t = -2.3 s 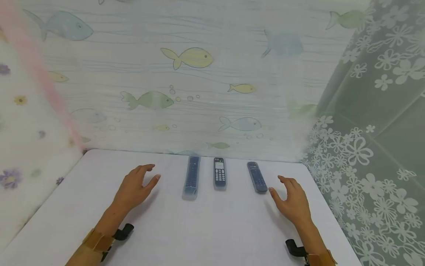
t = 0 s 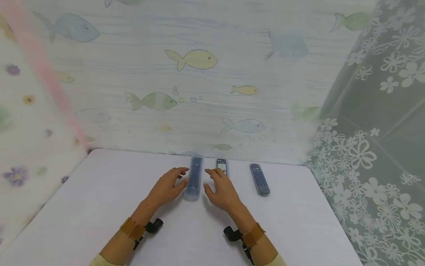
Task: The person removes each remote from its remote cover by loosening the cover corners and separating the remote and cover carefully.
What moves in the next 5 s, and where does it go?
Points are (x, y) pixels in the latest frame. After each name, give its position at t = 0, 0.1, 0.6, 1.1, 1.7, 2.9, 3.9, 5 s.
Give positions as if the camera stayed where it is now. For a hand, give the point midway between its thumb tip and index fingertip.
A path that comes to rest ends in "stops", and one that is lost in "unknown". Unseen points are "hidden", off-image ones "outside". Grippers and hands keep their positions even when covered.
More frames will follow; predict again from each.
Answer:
long black TV remote: (194, 177) (194, 177) (194, 177) (194, 178) (195, 179) (199, 179) (207, 206) (210, 227)
translucent silicone remote cover: (194, 179) (194, 179) (194, 179) (194, 179) (195, 180) (199, 179) (207, 209) (210, 229)
left hand: (187, 175) (187, 175) (185, 178) (186, 181) (188, 182) (194, 179) (205, 192) (207, 198)
right hand: (203, 177) (202, 178) (199, 179) (198, 181) (198, 182) (201, 178) (211, 192) (213, 198)

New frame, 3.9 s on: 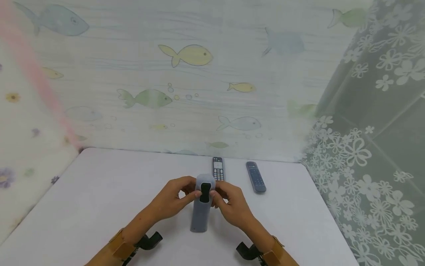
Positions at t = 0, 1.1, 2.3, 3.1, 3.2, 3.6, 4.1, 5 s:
long black TV remote: (203, 204) (205, 225) (205, 231) (207, 226) (208, 224) (212, 221) (216, 222) (212, 217)
translucent silicone remote cover: (202, 207) (205, 226) (205, 233) (207, 227) (208, 225) (212, 225) (216, 227) (211, 224)
left hand: (200, 190) (202, 195) (203, 198) (208, 193) (208, 192) (210, 195) (213, 203) (208, 199)
right hand: (207, 190) (208, 196) (207, 203) (211, 197) (211, 196) (215, 197) (221, 201) (221, 197)

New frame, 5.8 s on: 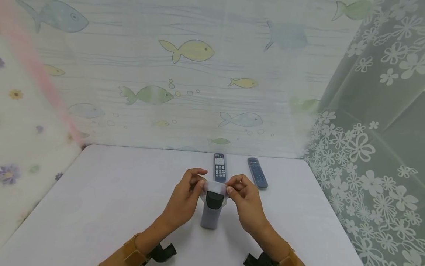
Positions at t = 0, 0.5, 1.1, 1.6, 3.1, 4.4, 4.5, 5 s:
translucent silicone remote cover: (212, 214) (212, 213) (214, 217) (215, 217) (214, 225) (214, 224) (214, 224) (212, 221)
left hand: (203, 177) (203, 180) (203, 192) (205, 198) (204, 215) (210, 207) stops
right hand: (226, 186) (224, 189) (225, 195) (223, 200) (218, 216) (223, 205) (220, 205) (220, 200)

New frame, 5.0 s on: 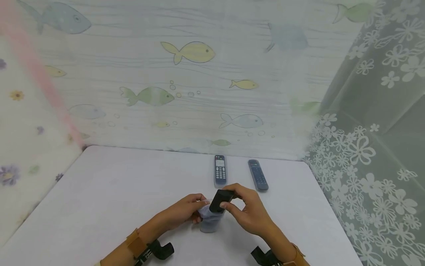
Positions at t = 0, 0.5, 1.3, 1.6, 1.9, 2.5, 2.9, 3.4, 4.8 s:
long black TV remote: (217, 207) (219, 202) (224, 200) (225, 198) (225, 195) (226, 192) (225, 192) (223, 193) (226, 198)
translucent silicone remote cover: (210, 219) (209, 218) (211, 219) (211, 219) (210, 217) (208, 215) (208, 214) (205, 214) (202, 194)
left hand: (207, 205) (208, 206) (209, 208) (209, 208) (208, 208) (206, 207) (206, 206) (204, 199) (195, 189)
right hand: (218, 198) (223, 191) (232, 186) (234, 184) (236, 181) (237, 178) (238, 178) (236, 180) (231, 195)

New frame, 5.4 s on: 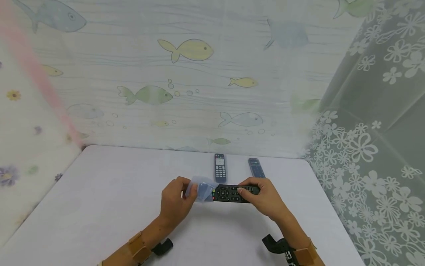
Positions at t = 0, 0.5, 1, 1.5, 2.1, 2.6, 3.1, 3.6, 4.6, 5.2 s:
long black TV remote: (230, 193) (232, 192) (239, 188) (252, 182) (275, 186) (285, 191) (294, 195) stops
translucent silicone remote cover: (201, 190) (197, 186) (193, 183) (192, 184) (161, 183) (138, 183) (129, 180) (136, 183) (134, 180) (134, 180)
left hand: (192, 185) (188, 182) (181, 178) (177, 178) (149, 180) (127, 175) (117, 171) (117, 174) (114, 173) (120, 166)
right hand: (235, 190) (237, 188) (247, 184) (261, 183) (278, 190) (289, 193) (299, 198) (300, 198) (301, 198) (300, 192)

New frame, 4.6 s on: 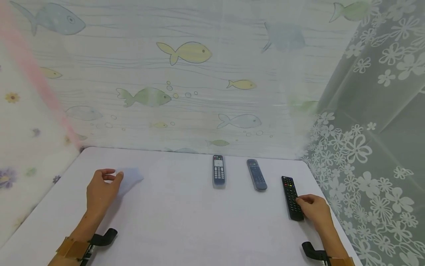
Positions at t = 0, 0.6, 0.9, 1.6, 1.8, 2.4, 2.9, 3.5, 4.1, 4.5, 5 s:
left hand: (115, 172) (120, 165) (135, 165) (169, 165) (179, 164) (198, 168) (206, 169) (209, 175) (208, 174) (207, 175) (209, 180)
right hand: (298, 198) (297, 192) (286, 187) (256, 177) (250, 175) (237, 173) (227, 171) (220, 170) (222, 173) (217, 175) (216, 179)

